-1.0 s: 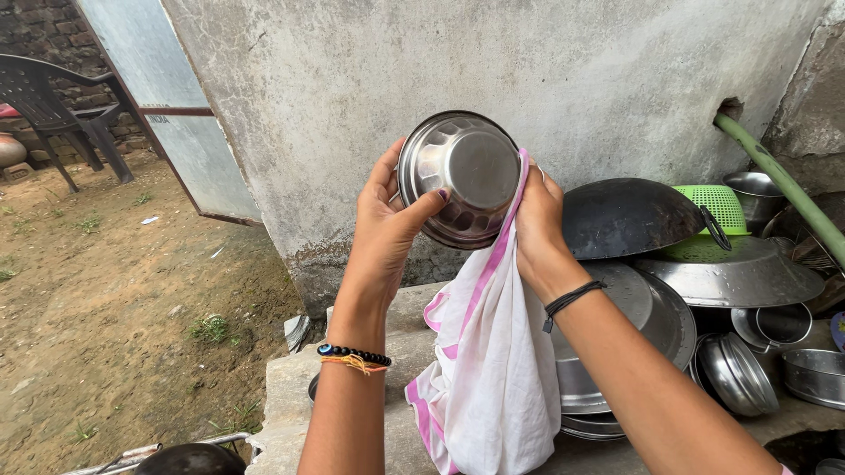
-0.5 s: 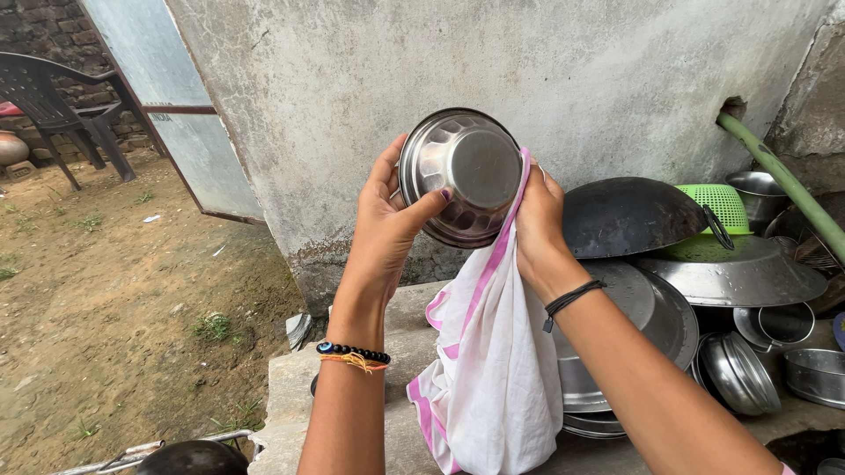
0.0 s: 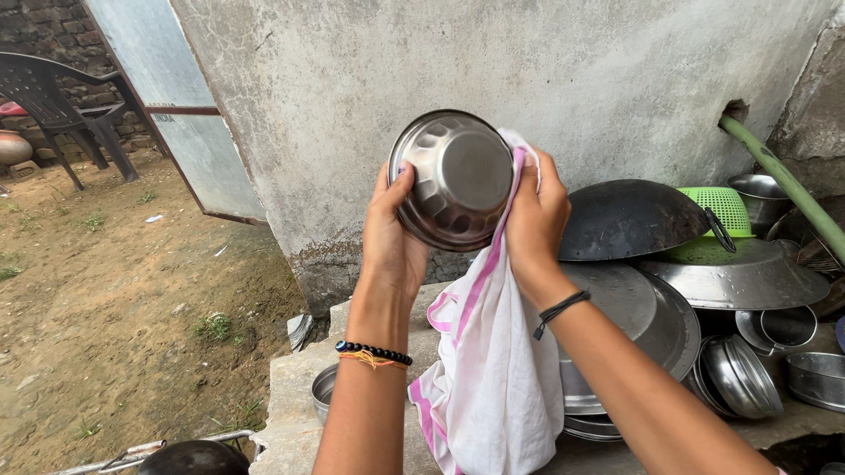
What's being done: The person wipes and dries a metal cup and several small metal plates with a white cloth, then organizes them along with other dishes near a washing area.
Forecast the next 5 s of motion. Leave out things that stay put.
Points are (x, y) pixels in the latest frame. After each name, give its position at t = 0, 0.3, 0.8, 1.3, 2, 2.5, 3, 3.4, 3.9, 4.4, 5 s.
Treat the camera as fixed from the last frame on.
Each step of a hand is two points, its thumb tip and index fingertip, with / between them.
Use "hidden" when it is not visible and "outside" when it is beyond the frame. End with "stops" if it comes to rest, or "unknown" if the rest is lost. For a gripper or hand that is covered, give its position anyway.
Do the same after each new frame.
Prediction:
small steel bowl: (453, 179) (420, 163) (416, 188) (443, 180) (463, 170) (413, 185) (454, 192) (424, 212) (428, 203) (396, 197) (409, 193)
white cloth with pink border: (491, 351) (479, 345) (479, 350) (484, 341) (481, 348) (469, 344) (486, 350) (479, 358) (502, 327) (477, 353) (463, 349)
left hand: (405, 166)/(417, 146) (397, 157)/(410, 129) (383, 179)/(396, 154) (406, 167)/(419, 142) (448, 178)/(488, 178) (374, 183)/(402, 166) (396, 175)/(423, 169) (403, 183)/(418, 202) (387, 169)/(405, 166) (360, 180)/(376, 167) (366, 180)/(382, 156)
right hand: (529, 162)/(517, 149) (462, 200)/(457, 159) (457, 216)/(445, 196) (502, 200)/(499, 158) (491, 200)/(482, 164) (449, 237)/(449, 186) (532, 176)/(508, 180) (436, 237)/(447, 229) (533, 166)/(555, 152) (417, 256)/(397, 233) (390, 264)/(376, 206)

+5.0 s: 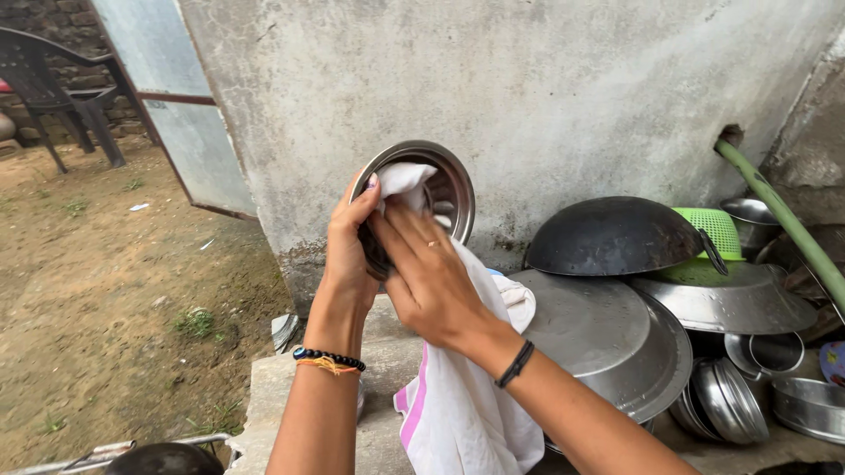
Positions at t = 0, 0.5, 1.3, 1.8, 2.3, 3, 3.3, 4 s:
small steel bowl: (415, 203) (396, 209) (400, 200) (383, 199) (390, 193) (433, 216) (420, 196) (463, 189)
white cloth with pink border: (462, 369) (470, 365) (468, 371) (467, 373) (441, 362) (475, 341) (479, 350) (475, 373)
left hand: (371, 186)/(389, 163) (371, 191)/(380, 158) (382, 185)/(387, 150) (358, 183)/(359, 147) (339, 177)/(364, 164) (411, 179)/(430, 161) (378, 170)/(393, 152) (448, 180)/(448, 157)
right hand: (390, 276)/(379, 215) (442, 262)/(413, 214) (434, 264)/(412, 241) (432, 263)/(401, 243) (382, 257)/(376, 223) (466, 187)/(477, 140) (477, 230)/(476, 194) (467, 230)/(466, 194)

